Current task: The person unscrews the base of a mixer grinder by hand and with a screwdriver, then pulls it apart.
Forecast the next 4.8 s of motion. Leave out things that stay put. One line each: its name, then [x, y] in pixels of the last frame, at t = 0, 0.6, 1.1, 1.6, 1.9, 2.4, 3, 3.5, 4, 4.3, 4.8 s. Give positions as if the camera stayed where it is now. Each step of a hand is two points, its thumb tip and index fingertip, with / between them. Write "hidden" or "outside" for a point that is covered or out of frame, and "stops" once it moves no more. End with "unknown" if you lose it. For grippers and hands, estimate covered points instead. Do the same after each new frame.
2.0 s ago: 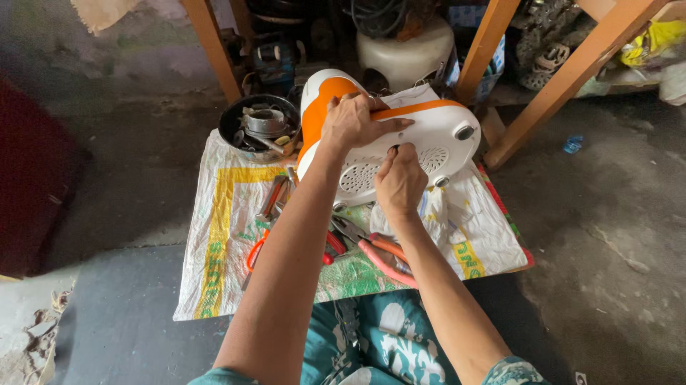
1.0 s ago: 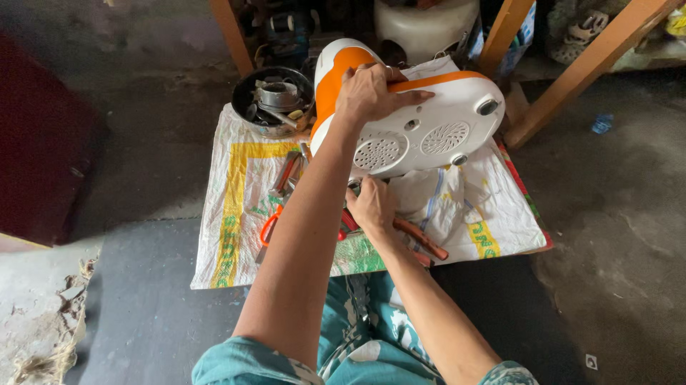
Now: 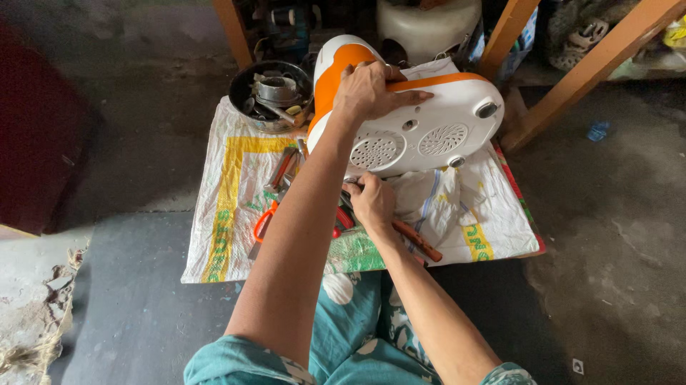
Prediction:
left hand: [427, 102]/[400, 81] [401, 104]/[393, 80] [392, 96]/[367, 75] [362, 134]/[344, 84] [361, 127]/[332, 87] [366, 146]/[330, 93] [363, 171]/[302, 119] [353, 168]/[320, 135] [331, 144]/[318, 140] [331, 144]/[317, 140] [350, 171]/[320, 143]
right hand: [343, 184]/[359, 186] [341, 186]/[361, 192] [340, 178]/[355, 185] [341, 176]/[359, 181] [342, 175]/[359, 181] [341, 181]/[360, 185] [356, 184]/[358, 176] [350, 181]/[360, 176] [354, 181]/[358, 183] [349, 183]/[362, 173] [350, 180]/[356, 177]

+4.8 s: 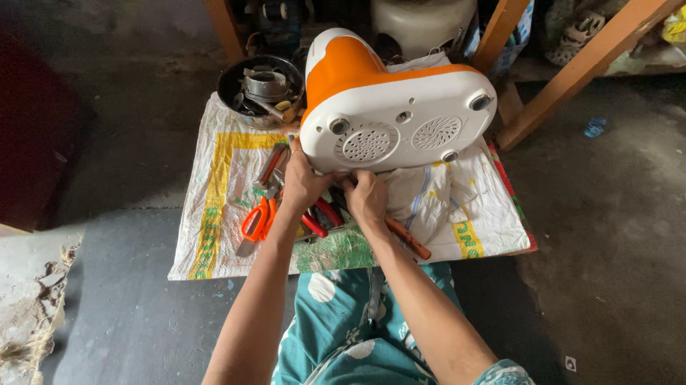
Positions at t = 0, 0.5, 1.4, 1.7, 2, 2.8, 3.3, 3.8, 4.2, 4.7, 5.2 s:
red-handled cutting pliers: [318, 212] [325, 197] [320, 206] [307, 218] [307, 222] [310, 222] [289, 215] stops
left hand: [340, 168]/[310, 140] [319, 171]/[305, 159] [319, 181]/[312, 167] [310, 179]/[312, 167] [316, 194]/[317, 182] [312, 184]/[310, 180] [311, 188]/[313, 186] [342, 170]/[342, 157] [351, 162]/[353, 152] [335, 174]/[338, 167] [324, 163]/[280, 123]
right hand: [340, 177]/[347, 174] [347, 175]/[357, 173] [344, 176]/[354, 174] [343, 177]/[353, 177] [343, 177]/[353, 177] [343, 175]/[354, 173] [342, 175]/[353, 173] [354, 185]/[355, 171] [366, 171]/[372, 161] [371, 188]/[373, 183] [356, 231]/[360, 226]

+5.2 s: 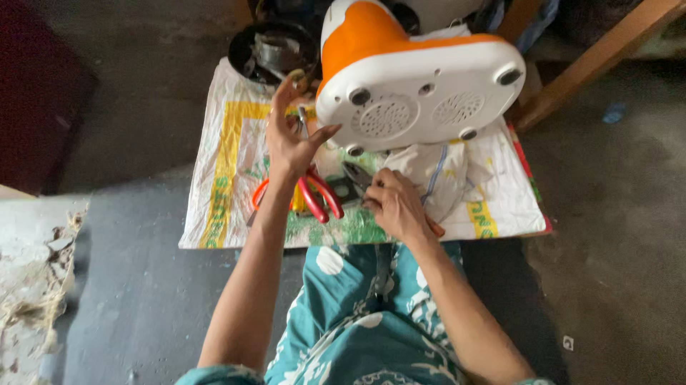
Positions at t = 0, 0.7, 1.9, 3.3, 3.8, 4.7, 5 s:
orange and white mixer grinder: [414, 81] [417, 71] stops
yellow screwdriver: [298, 197] [298, 197] [298, 197] [298, 197] [298, 197] [298, 197] [304, 152]
red-handled cutting pliers: [314, 190] [314, 190] [314, 190] [314, 190] [307, 174] [306, 145] [299, 148]
left hand: [335, 131]/[291, 86] [367, 124]/[329, 73] [346, 111]/[319, 77] [367, 123]/[320, 87] [315, 143]/[299, 122] [288, 154]/[284, 140] [312, 169]/[297, 173]
right hand: [366, 203]/[370, 199] [383, 142]/[380, 125] [333, 105]/[342, 102] [361, 130]/[386, 108] [375, 155]/[373, 150] [366, 157]/[370, 156] [364, 155]/[369, 155]

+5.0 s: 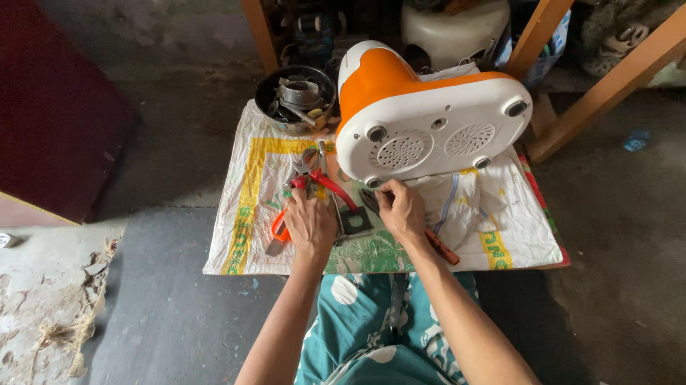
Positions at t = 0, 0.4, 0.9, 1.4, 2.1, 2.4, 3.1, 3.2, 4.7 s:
yellow screwdriver: [320, 192] [341, 208] [379, 201] [396, 212] [394, 211] [392, 207] [394, 191] [393, 195] [429, 199]
left hand: [328, 205]/[314, 209] [336, 201]/[345, 203] [387, 200]/[390, 213] [379, 164]/[386, 160] [376, 164]/[380, 157] [376, 160]/[381, 154] [388, 147]/[363, 82] [388, 150]/[349, 99] [404, 146]/[354, 122]
right hand: [377, 192]/[382, 192] [387, 179]/[389, 179] [382, 229]/[394, 209] [404, 241]/[413, 239] [398, 241]/[407, 238] [399, 235]/[407, 230] [392, 219]/[393, 204] [394, 223]/[396, 206] [433, 203]/[446, 214]

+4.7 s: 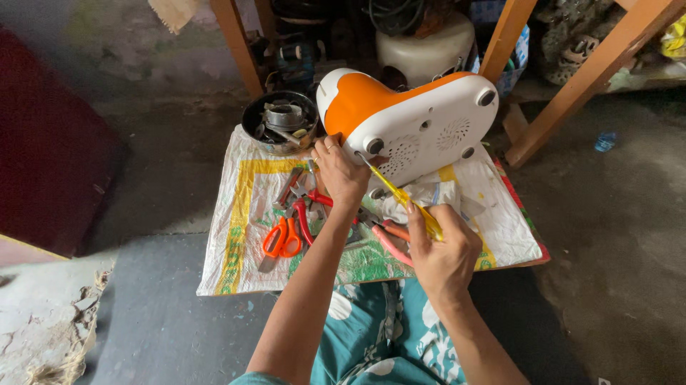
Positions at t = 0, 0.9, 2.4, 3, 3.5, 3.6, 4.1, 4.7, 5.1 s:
yellow screwdriver: [402, 198] [407, 190] [385, 155] [387, 147] [382, 142] [378, 143] [384, 140] [385, 138] [391, 134]
left hand: [384, 158]/[336, 139] [382, 166]/[340, 129] [359, 137]/[325, 101] [359, 137]/[326, 102] [376, 127]/[335, 83] [379, 127]/[336, 85] [370, 131]/[334, 87] [371, 132]/[335, 89] [374, 135]/[335, 91]
right hand: [412, 206]/[425, 216] [412, 201]/[424, 200] [389, 173]/[401, 169] [396, 165]/[404, 157] [381, 170]/[394, 155] [375, 169]/[389, 162] [388, 159]/[409, 141] [399, 157]/[418, 144] [407, 147]/[426, 131]

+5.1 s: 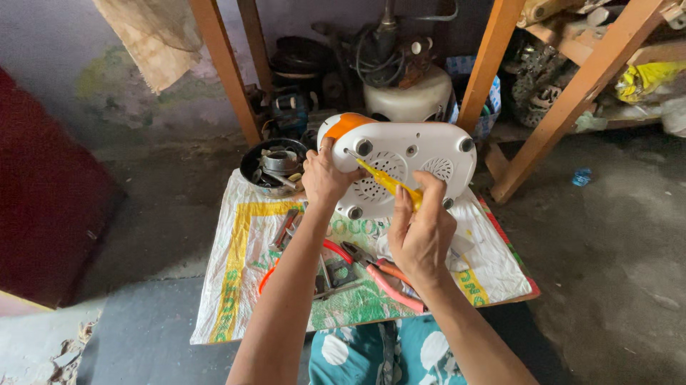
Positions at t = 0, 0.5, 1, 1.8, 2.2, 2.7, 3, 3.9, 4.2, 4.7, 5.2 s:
right hand: [401, 190]/[417, 176] [398, 186]/[417, 205] [397, 193]/[407, 200] [397, 201]/[404, 186] [403, 190]/[415, 182] [400, 200]/[415, 189] [397, 190]/[413, 187] [387, 205]/[407, 194] [390, 197]/[409, 206] [394, 195]/[416, 210] [386, 196]/[404, 206]

